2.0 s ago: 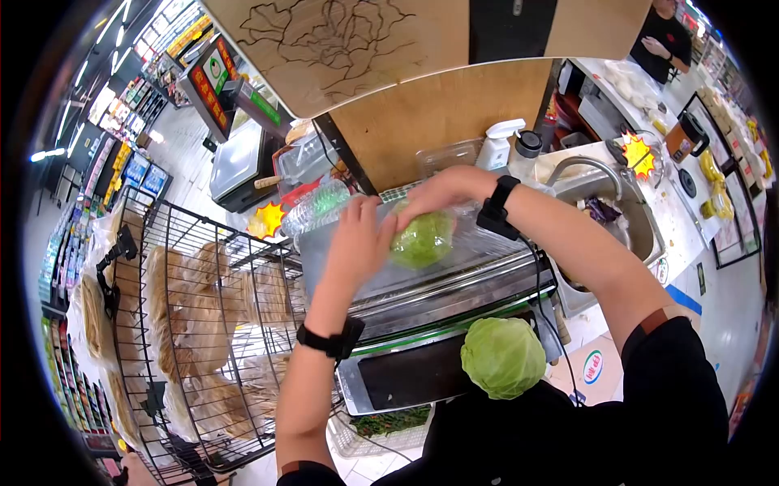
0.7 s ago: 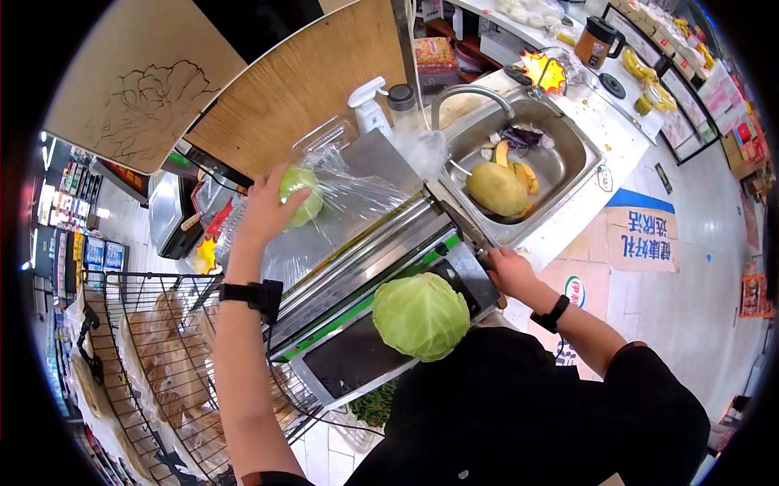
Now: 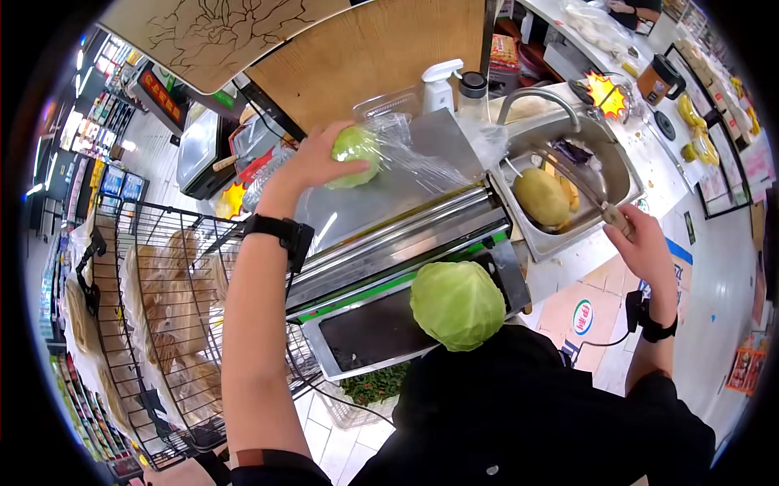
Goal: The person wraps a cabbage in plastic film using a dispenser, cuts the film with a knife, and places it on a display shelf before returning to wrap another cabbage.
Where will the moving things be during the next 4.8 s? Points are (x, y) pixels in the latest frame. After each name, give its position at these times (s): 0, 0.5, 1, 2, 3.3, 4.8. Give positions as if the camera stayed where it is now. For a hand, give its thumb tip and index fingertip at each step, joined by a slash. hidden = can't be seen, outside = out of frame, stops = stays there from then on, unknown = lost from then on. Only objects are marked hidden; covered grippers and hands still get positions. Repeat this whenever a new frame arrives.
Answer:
wooden-handled knife: (587, 194) (407, 202) (405, 201) (414, 195) (433, 203) (355, 241)
clear plastic film: (392, 164) (394, 157) (395, 159) (394, 157) (372, 147) (365, 150)
right hand: (608, 230)/(613, 220) (449, 221)/(461, 205) (445, 214)/(461, 203) (449, 210)/(463, 198) (487, 212)/(500, 204) (339, 255)/(350, 279)

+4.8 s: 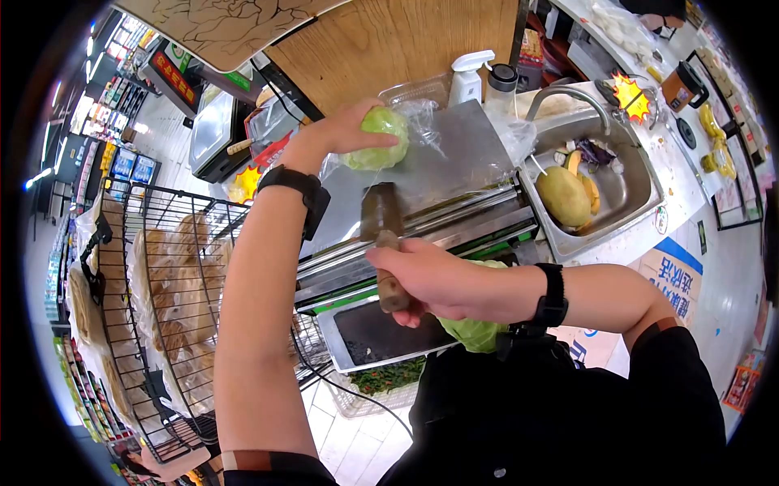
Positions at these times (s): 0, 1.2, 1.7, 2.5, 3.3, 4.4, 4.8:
film-wrapped green cabbage: (376, 139) (379, 136) (379, 134) (379, 136) (355, 209) (476, 320) (483, 382)
wooden-handled knife: (383, 237) (304, 237) (328, 259) (387, 309) (472, 147) (461, 157) (461, 157)
clear plastic film: (392, 139) (390, 134) (391, 131) (395, 130) (364, 190) (476, 320) (483, 382)
left hand: (390, 142)/(379, 109) (392, 137)/(385, 106) (394, 136)/(385, 105) (394, 141)/(384, 104) (368, 238)/(317, 178) (481, 417)/(359, 292) (407, 402)/(431, 299)
right hand: (366, 251)/(376, 277) (289, 240)/(297, 257) (277, 269)/(287, 277) (426, 340)/(452, 335) (508, 170)/(504, 148) (514, 224)/(443, 225) (518, 352)/(475, 315)

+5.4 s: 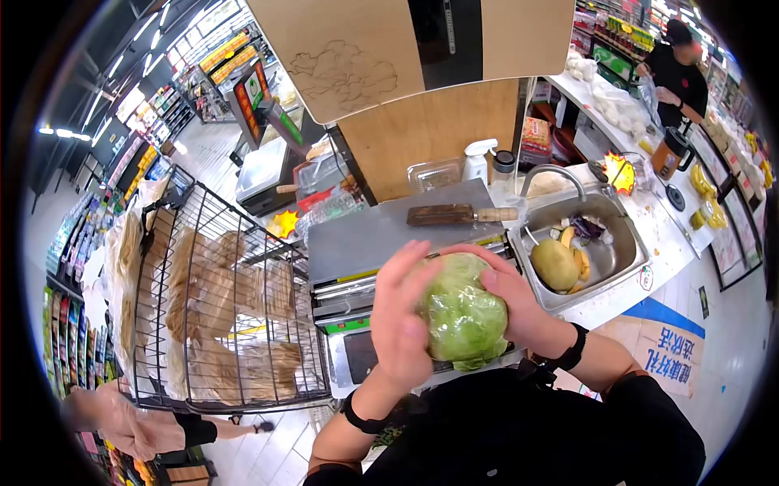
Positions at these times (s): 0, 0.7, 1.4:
film-wrapped green cabbage: (463, 310) (464, 330) (493, 433)
clear plastic film: (463, 310) (464, 330) (493, 433)
left hand: (424, 327)/(438, 265) (460, 392)/(455, 331) outside/(494, 483)
right hand: (475, 275)/(448, 253) (509, 355)/(471, 274) outside/(533, 475)

